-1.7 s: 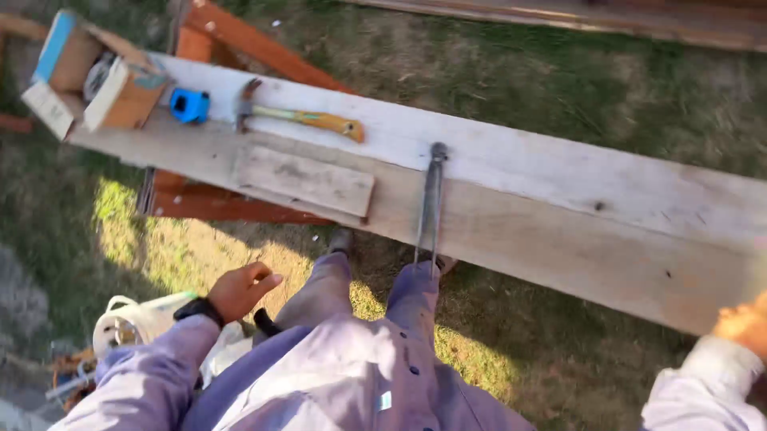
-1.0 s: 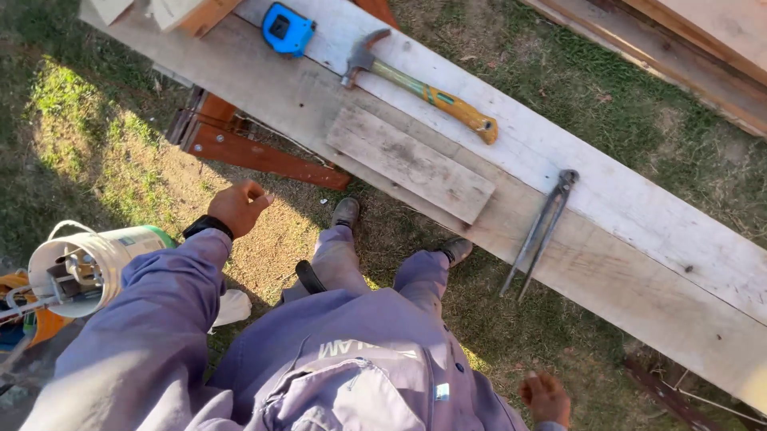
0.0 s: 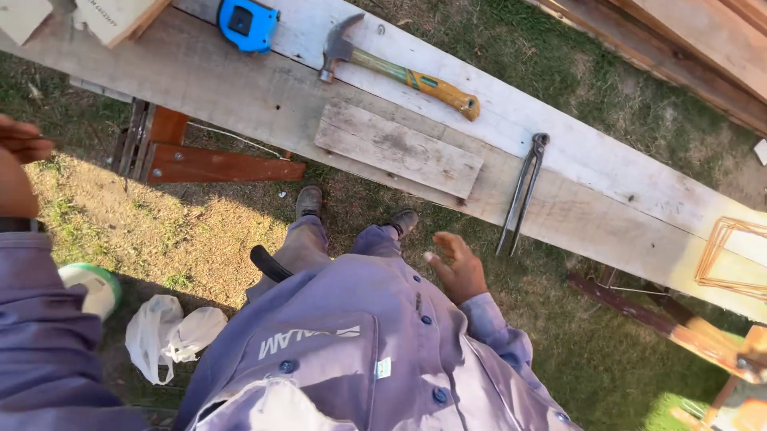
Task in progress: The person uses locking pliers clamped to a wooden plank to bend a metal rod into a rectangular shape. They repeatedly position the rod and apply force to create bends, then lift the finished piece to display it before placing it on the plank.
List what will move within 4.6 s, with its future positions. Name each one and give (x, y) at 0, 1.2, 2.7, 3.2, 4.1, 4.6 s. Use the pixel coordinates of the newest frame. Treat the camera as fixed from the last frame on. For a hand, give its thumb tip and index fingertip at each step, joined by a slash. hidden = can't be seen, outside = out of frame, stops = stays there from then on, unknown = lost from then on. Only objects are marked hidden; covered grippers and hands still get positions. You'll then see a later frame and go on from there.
steel pincer pliers: (525, 188) (525, 188) (525, 188) (528, 180) (541, 195) (507, 247)
thin rusty metal rod: hidden (291, 131) (299, 133) (309, 136) (297, 140) (307, 150)
left hand: outside/(21, 119) (207, 93)/(208, 99) (301, 140)/(296, 128) (303, 137)/(292, 127) (294, 141)/(281, 131) (292, 143)/(279, 135)
right hand: (425, 255)/(435, 237) (469, 182)/(477, 175) (474, 198)/(477, 196) (497, 226)/(530, 215) (537, 225)/(525, 218) (531, 281)/(504, 265)

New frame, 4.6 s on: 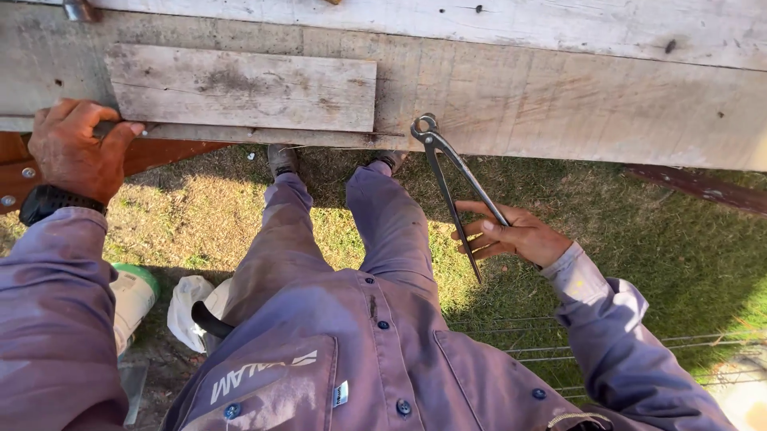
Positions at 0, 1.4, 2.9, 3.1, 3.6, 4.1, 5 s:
steel pincer pliers: (455, 182) (442, 176) (325, 189) (341, 216) (345, 237) (204, 124) (470, 139)
thin rusty metal rod: (168, 125) (165, 131) (139, 108) (123, 111) (79, 118) outside (279, 170)
left hand: (138, 123)/(114, 119) (134, 128)/(111, 122) (129, 114)/(107, 108) (125, 115)/(105, 113) outside unknown
right hand: (482, 229)/(458, 207) (465, 211)/(478, 225) (269, 218)/(266, 211) (317, 253)/(315, 219) (326, 272)/(331, 266) (243, 224)/(256, 205) (475, 197)/(482, 193)

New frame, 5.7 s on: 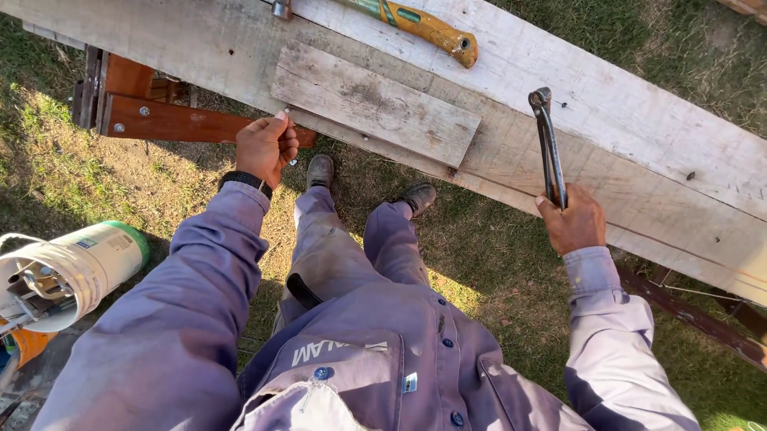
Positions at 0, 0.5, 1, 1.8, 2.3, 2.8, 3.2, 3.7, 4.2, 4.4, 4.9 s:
steel pincer pliers: (549, 152) (549, 171) (498, 238) (483, 218) (432, 238) (405, 219) (409, 227) (402, 219) (398, 216) (394, 211) (448, 265)
thin rusty metal rod: (482, 180) (485, 186) (478, 193) (476, 193) (448, 176) (448, 172) (448, 169) stops
right hand: (541, 199)/(551, 196) (541, 214)/(547, 218) (522, 268)/(499, 249) (504, 265)/(510, 272) (402, 282)/(401, 279) (357, 243)/(356, 243) (391, 251)/(364, 242) (364, 234)/(353, 234) (359, 228)/(349, 225) (359, 223)/(347, 211) (411, 276)/(416, 275)

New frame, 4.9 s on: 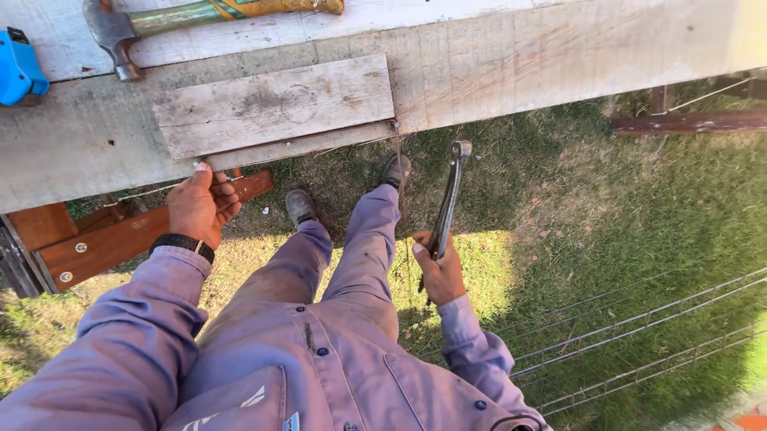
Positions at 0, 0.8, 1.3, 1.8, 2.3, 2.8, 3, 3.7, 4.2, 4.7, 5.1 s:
steel pincer pliers: (446, 213) (487, 117) (383, 68) (393, 58) (409, 52) (404, 57) (413, 61) (472, 154) (465, 151) (458, 154) (447, 178)
thin rusty metal rod: (393, 120) (339, 95) (364, 131) (365, 132) (368, 132) (367, 129) (371, 129) (372, 135) (372, 136) (370, 133) (366, 133)
left hand: (204, 167)/(224, 178) (233, 255)/(260, 245) (324, 223)/(345, 239) (319, 220)/(341, 243) (299, 219)/(311, 249) (293, 156)/(321, 166) (291, 153)/(320, 164) (285, 157)/(314, 167) stops
right hand: (418, 244)/(422, 240) (467, 186)/(472, 187) (415, 120)/(422, 108) (420, 124)/(433, 109) (423, 124)/(437, 107) (418, 121)/(431, 103) (431, 111)/(439, 102) (515, 160)/(485, 166) (504, 150)/(483, 164) (501, 170)/(506, 188) (482, 225)/(480, 226)

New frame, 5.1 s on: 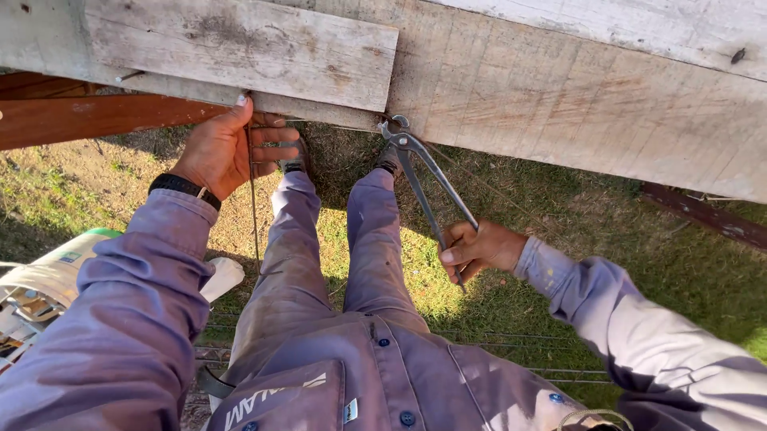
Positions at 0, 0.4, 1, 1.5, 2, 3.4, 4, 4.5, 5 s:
steel pincer pliers: (428, 192) (366, 195) (343, 182) (339, 177) (380, 216) (421, 171) (330, 107) (404, 60) (446, 38)
thin rusty metal rod: (354, 109) (338, 105) (343, 101) (341, 100) (341, 97) (268, 97) (222, 106) (255, 105) (266, 84)
left hand: (248, 98)/(283, 123) (250, 98)/(286, 124) (257, 97)/(293, 130) (261, 99)/(295, 134) (263, 92)/(288, 130) (151, 147)/(197, 164) (121, 86)/(164, 132) (136, 109)/(167, 162) (156, 82)/(187, 135)
right hand: (440, 259)/(441, 257) (319, 256)/(320, 249) (280, 223)/(282, 218) (273, 212)/(273, 206) (333, 279)/(326, 250) (397, 269)/(400, 263) (368, 204)/(366, 195) (423, 148)/(440, 140) (447, 120)/(462, 107)

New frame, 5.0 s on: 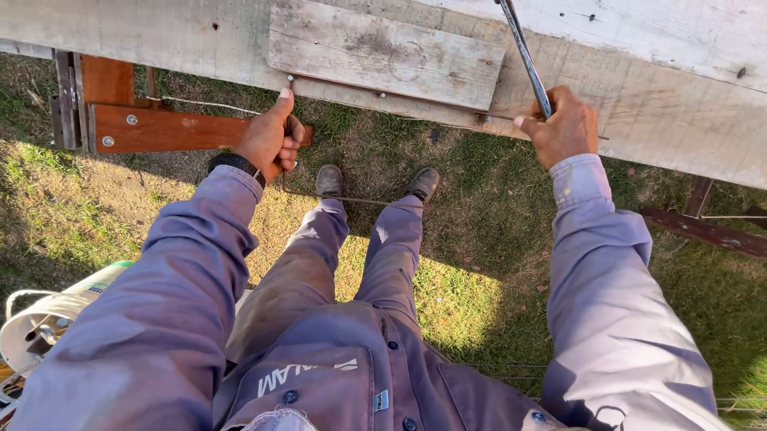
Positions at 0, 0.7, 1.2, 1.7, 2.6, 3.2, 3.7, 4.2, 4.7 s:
steel pincer pliers: (525, 57) (555, 171) (524, 176) (527, 171) (432, 190) (426, 177) (468, 203) (490, 185) (498, 183)
thin rusty metal rod: (378, 92) (368, 99) (354, 113) (379, 104) (374, 104) (374, 99) (368, 99) (370, 102) (384, 104)
left hand: (287, 89)/(302, 135) (281, 93)/(291, 109) (277, 100)/(287, 111) (280, 99)/(283, 111) (279, 98)/(295, 115) (274, 95)/(293, 116) (273, 92)/(292, 117) (279, 92)/(291, 125) (289, 97)/(308, 122)
right hand: (522, 122)/(535, 112) (577, 215)/(553, 200) (576, 200)/(538, 197) (566, 198)/(565, 215) (389, 231)/(391, 227) (375, 214)/(374, 210) (444, 259)/(427, 235) (455, 224)/(464, 223) (456, 219)/(464, 216)

